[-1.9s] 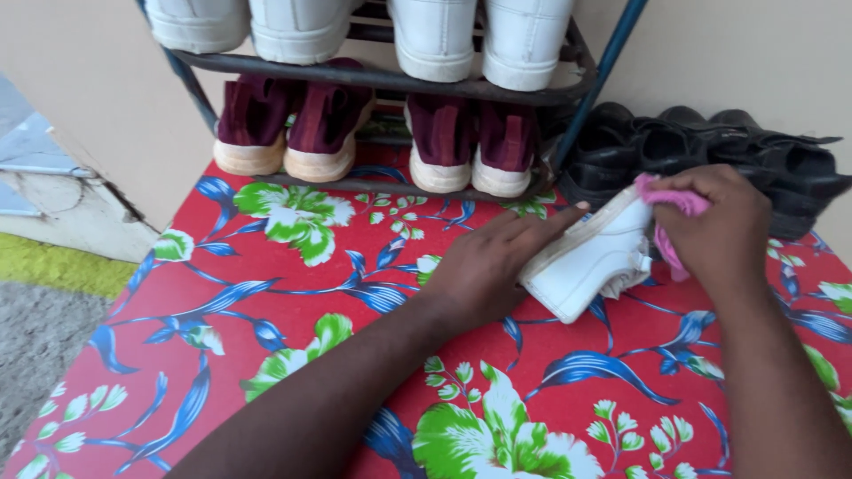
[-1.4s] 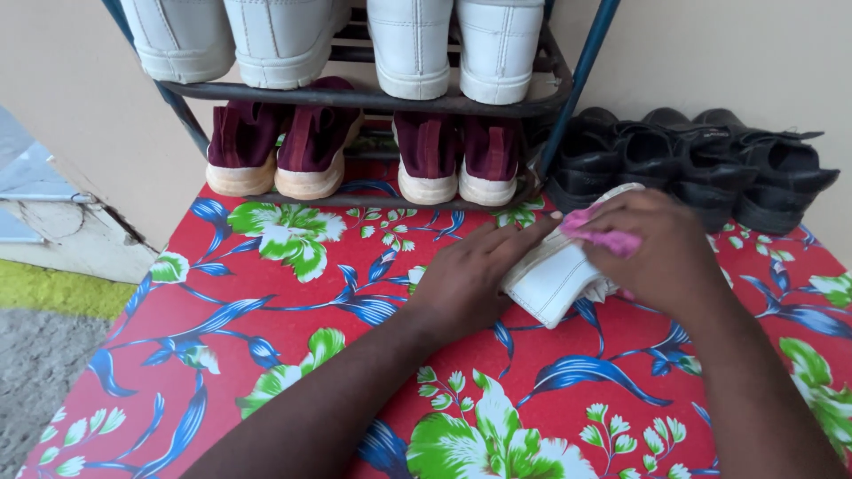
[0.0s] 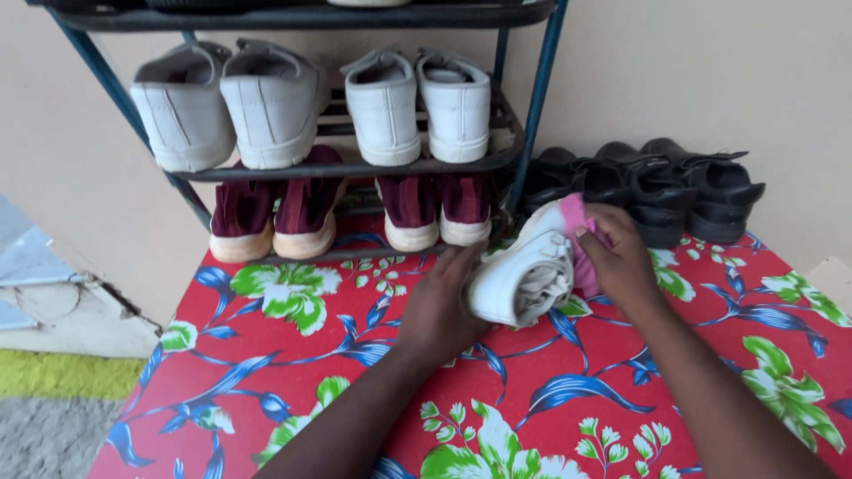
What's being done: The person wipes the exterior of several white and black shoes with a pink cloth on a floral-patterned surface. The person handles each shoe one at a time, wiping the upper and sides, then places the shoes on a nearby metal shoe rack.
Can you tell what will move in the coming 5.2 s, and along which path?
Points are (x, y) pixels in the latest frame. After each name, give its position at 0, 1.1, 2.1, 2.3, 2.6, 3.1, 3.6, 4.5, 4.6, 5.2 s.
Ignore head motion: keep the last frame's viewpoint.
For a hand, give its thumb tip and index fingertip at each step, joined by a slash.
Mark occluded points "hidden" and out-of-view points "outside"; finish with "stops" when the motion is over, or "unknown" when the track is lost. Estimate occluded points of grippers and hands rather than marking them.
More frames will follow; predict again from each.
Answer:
white lace-up sneaker: (530, 266) (530, 269) (547, 263) (548, 260) (516, 265) (529, 270) (528, 256) (523, 273) (528, 261) (514, 264)
pink cloth: (580, 239) (578, 251) (478, 299) (482, 292) (551, 250) (598, 251) (523, 277) (559, 279) (521, 298) (561, 259)
left hand: (499, 319)/(481, 235) (517, 294)/(492, 287) (517, 337)/(509, 287) (522, 336)/(510, 274) (524, 323)/(478, 260) (531, 336)/(484, 257) (516, 331)/(475, 258) (525, 331)/(458, 254) (522, 333)/(466, 255) (511, 319)/(493, 266)
right hand: (576, 233)/(578, 214) (576, 232)/(589, 230) (466, 324)/(474, 308) (470, 309)/(480, 293) (542, 242)/(558, 243) (602, 225)/(614, 231) (514, 270)/(530, 273) (552, 252)/(565, 256) (500, 298)/(509, 288) (553, 250)/(563, 244)

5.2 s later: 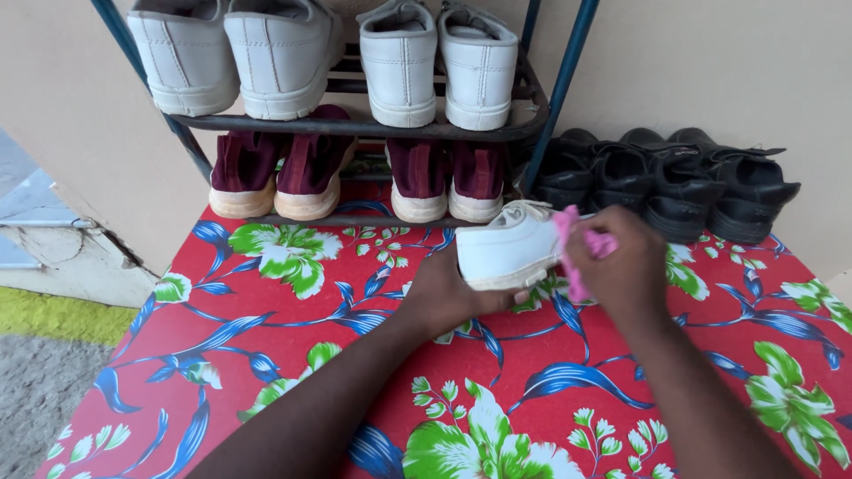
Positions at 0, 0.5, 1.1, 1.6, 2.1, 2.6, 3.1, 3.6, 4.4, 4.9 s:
white lace-up sneaker: (530, 246) (545, 269) (571, 280) (567, 301) (590, 248) (582, 266) (567, 255) (527, 274) (521, 256) (519, 257)
pink cloth: (579, 246) (601, 271) (649, 251) (603, 262) (544, 296) (609, 321) (493, 279) (543, 251) (560, 275) (558, 276)
left hand: (521, 303)/(506, 247) (508, 339)/(508, 258) (499, 310)/(538, 258) (500, 308)/(545, 257) (528, 330)/(530, 226) (536, 305)/(504, 230) (514, 294)/(477, 214) (541, 332)/(507, 257) (505, 285)/(478, 240) (497, 260)/(485, 251)
right hand: (571, 236)/(583, 230) (589, 229)/(588, 229) (643, 211)/(646, 212) (578, 256)/(590, 246) (521, 287)/(538, 279) (496, 292)/(493, 271) (475, 286)/(488, 290) (541, 243)/(550, 237) (537, 273)/(553, 258) (533, 272)/(549, 257)

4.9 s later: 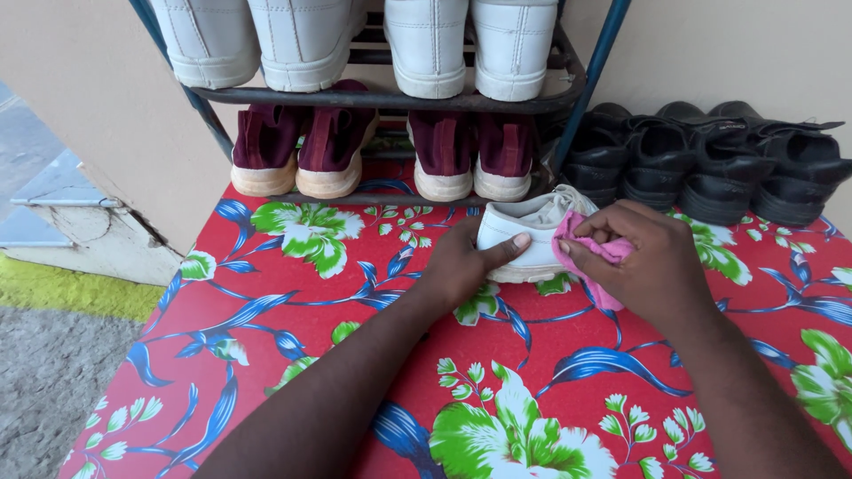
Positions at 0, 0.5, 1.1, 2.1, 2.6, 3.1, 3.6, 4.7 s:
white lace-up sneaker: (549, 237) (546, 238) (568, 247) (550, 237) (547, 233) (546, 236) stops
pink cloth: (591, 255) (587, 263) (646, 221) (631, 256) (611, 238) (605, 241) (604, 247) (612, 262)
left hand: (525, 239)/(511, 231) (526, 242)/(509, 236) (551, 280)/(510, 215) (525, 248)/(487, 230) (530, 244)/(499, 236) (543, 251)/(509, 243) (547, 260)/(507, 247) (546, 264)/(505, 248)
right hand: (564, 252)/(582, 235) (554, 267)/(576, 247) (659, 189)/(675, 189) (592, 241)/(623, 214) (568, 260)/(601, 205) (576, 261)/(584, 204) (580, 264)/(581, 207) (583, 268)/(582, 214)

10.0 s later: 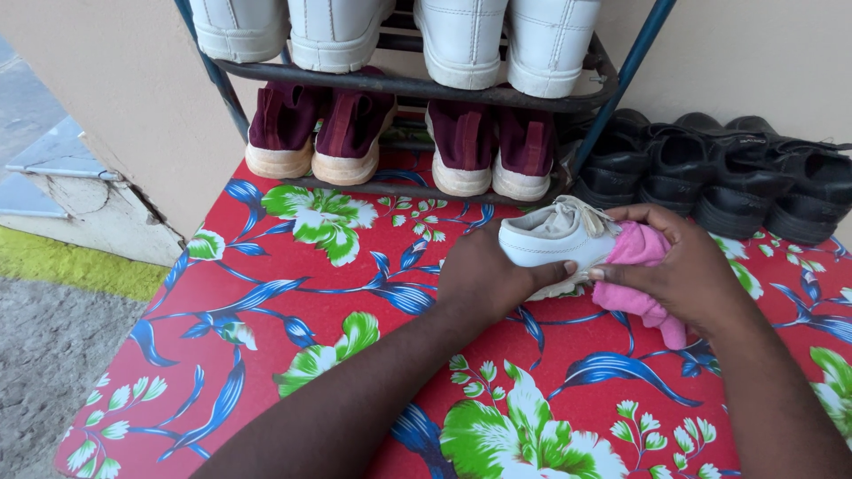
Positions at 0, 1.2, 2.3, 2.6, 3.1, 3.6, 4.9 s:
white lace-up sneaker: (568, 243) (571, 243) (576, 244) (576, 238) (565, 235) (580, 249) (632, 280)
pink cloth: (635, 269) (635, 268) (641, 269) (650, 254) (615, 233) (685, 239) (646, 235)
left hand: (574, 272)/(525, 239) (576, 271)/(523, 244) (581, 271)/(535, 238) (580, 259)/(530, 244) (568, 252)/(507, 250) (571, 277)/(525, 229) (552, 279)/(608, 214)
right hand: (599, 277)/(606, 222) (594, 278)/(607, 221) (597, 280)/(610, 222) (626, 233)/(644, 192) (623, 239)/(627, 188) (701, 209)/(725, 197) (663, 219)/(648, 226)

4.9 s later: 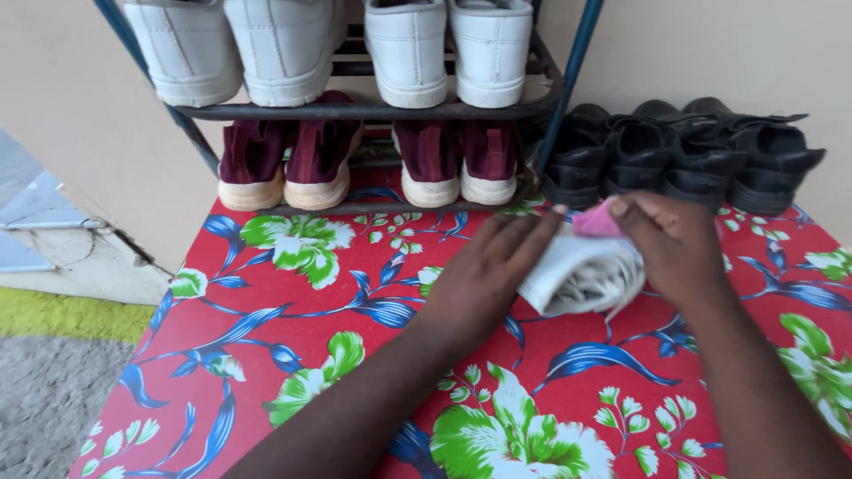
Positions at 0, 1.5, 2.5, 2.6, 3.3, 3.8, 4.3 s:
white lace-up sneaker: (586, 266) (611, 266) (636, 239) (636, 237) (608, 255) (582, 238) (615, 100)
pink cloth: (602, 221) (677, 219) (560, 318) (555, 319) (549, 240) (642, 226) (632, 252)
left hand: (515, 274)/(554, 206) (538, 301)/(579, 217) (541, 294)/(571, 214) (543, 295)/(567, 210) (536, 274)/(520, 274) (520, 242)/(508, 247) (535, 199)/(481, 147)
right hand: (614, 204)/(604, 212) (675, 187)/(693, 203) (540, 326)/(543, 301) (527, 330)/(535, 307) (531, 258)/(548, 241) (660, 210)/(672, 215) (642, 214)/(633, 228)

